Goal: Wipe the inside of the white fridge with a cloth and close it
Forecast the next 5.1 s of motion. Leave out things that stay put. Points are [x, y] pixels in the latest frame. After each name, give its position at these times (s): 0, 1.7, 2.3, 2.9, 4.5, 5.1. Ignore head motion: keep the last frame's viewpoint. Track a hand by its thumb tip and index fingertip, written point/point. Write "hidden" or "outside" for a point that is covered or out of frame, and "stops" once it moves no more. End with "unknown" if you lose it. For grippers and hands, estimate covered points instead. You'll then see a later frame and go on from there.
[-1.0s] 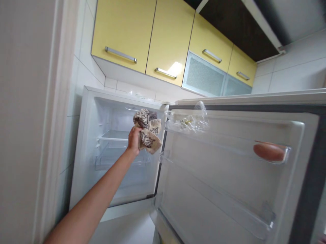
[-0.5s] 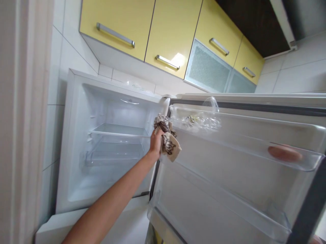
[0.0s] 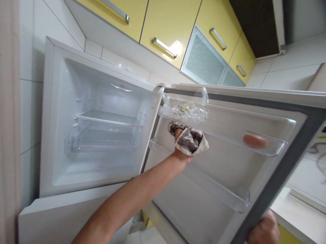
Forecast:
beige and brown patterned cloth: [190, 139] [261, 168] [218, 132] [253, 120] [70, 223] [83, 211]
white fridge door: hidden [200, 176] [204, 174] [203, 176] [181, 173] [181, 173]
left hand: [185, 126]/[188, 133] [259, 131]/[258, 130] [234, 115]/[229, 119] [246, 103]/[258, 93] [59, 221]/[42, 224] [88, 227]/[87, 216]

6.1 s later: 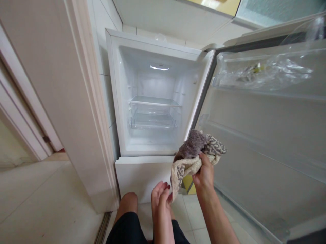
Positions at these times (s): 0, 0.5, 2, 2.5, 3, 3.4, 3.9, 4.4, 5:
beige and brown patterned cloth: [196, 155] [194, 164] [201, 169] [253, 156] outside [258, 130] [220, 123] [258, 138] outside
white fridge door: [260, 142] [260, 142] [260, 142] [260, 142] [295, 137] [284, 133] [276, 133] [276, 131] [278, 127]
left hand: [167, 186]/[164, 183] [165, 176]/[161, 171] [174, 170]/[179, 152] [194, 157]/[186, 146] [213, 136]/[215, 120] [211, 137]/[214, 118] [209, 139]/[215, 121] [209, 137]/[216, 122] [214, 134]/[220, 120]
right hand: [198, 152]/[199, 152] [194, 164]/[196, 157] [190, 182]/[194, 167] unknown

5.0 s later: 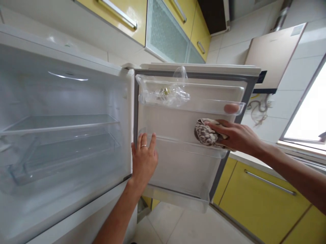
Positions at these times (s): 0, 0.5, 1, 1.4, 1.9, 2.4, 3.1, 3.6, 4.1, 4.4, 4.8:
beige and brown patterned cloth: [208, 134] [233, 164] [180, 159] [150, 150] [156, 185] [235, 139] [157, 120] [179, 126] [212, 133] [235, 137] [293, 146]
white fridge door: [186, 136] [186, 137] [191, 140] [192, 140] [190, 140] [185, 138] [182, 141] [186, 138] [183, 136] [184, 138] [186, 138]
left hand: [153, 149]/[154, 134] [156, 144]/[156, 135] [153, 133]/[152, 139] [153, 134]/[151, 141] [153, 138]/[153, 139] [157, 146]/[154, 137] [156, 149]/[155, 138] [152, 148]/[154, 135] [152, 145]/[155, 135] [150, 147]/[154, 135] [151, 150]/[153, 135]
right hand: [217, 137]/[207, 124] [232, 165]/[233, 165] [181, 160]/[181, 156] [149, 149]/[147, 147] [165, 172]/[158, 175] [233, 143]/[240, 126] [152, 123]/[145, 120] [173, 134]/[168, 136] [215, 136]/[204, 140] [248, 141]/[231, 139] [283, 156]/[323, 141]

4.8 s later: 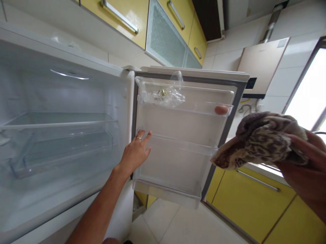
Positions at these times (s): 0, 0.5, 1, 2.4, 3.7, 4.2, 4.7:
beige and brown patterned cloth: [265, 140] [234, 150] [171, 171] [174, 184] [151, 149] [172, 153] [201, 165]
left hand: [149, 147]/[151, 132] [165, 173]/[156, 164] [139, 181]/[144, 179] [172, 177]/[162, 175] [158, 152]/[145, 148] [175, 159]/[172, 148] [204, 173]/[206, 160]
right hand: [258, 150]/[283, 136] [225, 158]/[248, 156] unknown

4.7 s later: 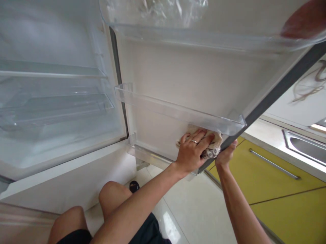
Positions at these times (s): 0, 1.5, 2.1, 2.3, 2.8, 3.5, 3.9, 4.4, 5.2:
beige and brown patterned cloth: [205, 142] [161, 154] [145, 139] [144, 137] [133, 112] [150, 148] [179, 160] [169, 157] [120, 133]
left hand: [206, 152]/[214, 137] [158, 156]/[162, 156] [149, 141]/[151, 142] [145, 135]/[150, 133] [124, 117]/[121, 107] [146, 148]/[153, 145] [177, 162]/[182, 160] [170, 157]/[174, 155] [114, 141]/[115, 129]
right hand: [236, 142]/[225, 134] [237, 145]/[225, 140] [235, 142]/[225, 141] [235, 141]/[224, 140] [235, 142]/[226, 140] [235, 144]/[227, 144] stops

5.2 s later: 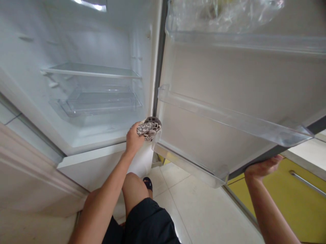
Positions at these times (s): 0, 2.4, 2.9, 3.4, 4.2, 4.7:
beige and brown patterned cloth: [149, 129] [146, 173] [136, 165] [124, 155] [118, 146] [103, 143]
white fridge door: [229, 98] [224, 104] stops
left hand: [143, 136]/[146, 125] [144, 176]/[143, 170] unknown
right hand: [280, 158]/[268, 158] [276, 165]/[279, 163] [136, 192]/[132, 174] [110, 186]/[123, 151] [117, 149]/[125, 143] [105, 143]/[109, 139]

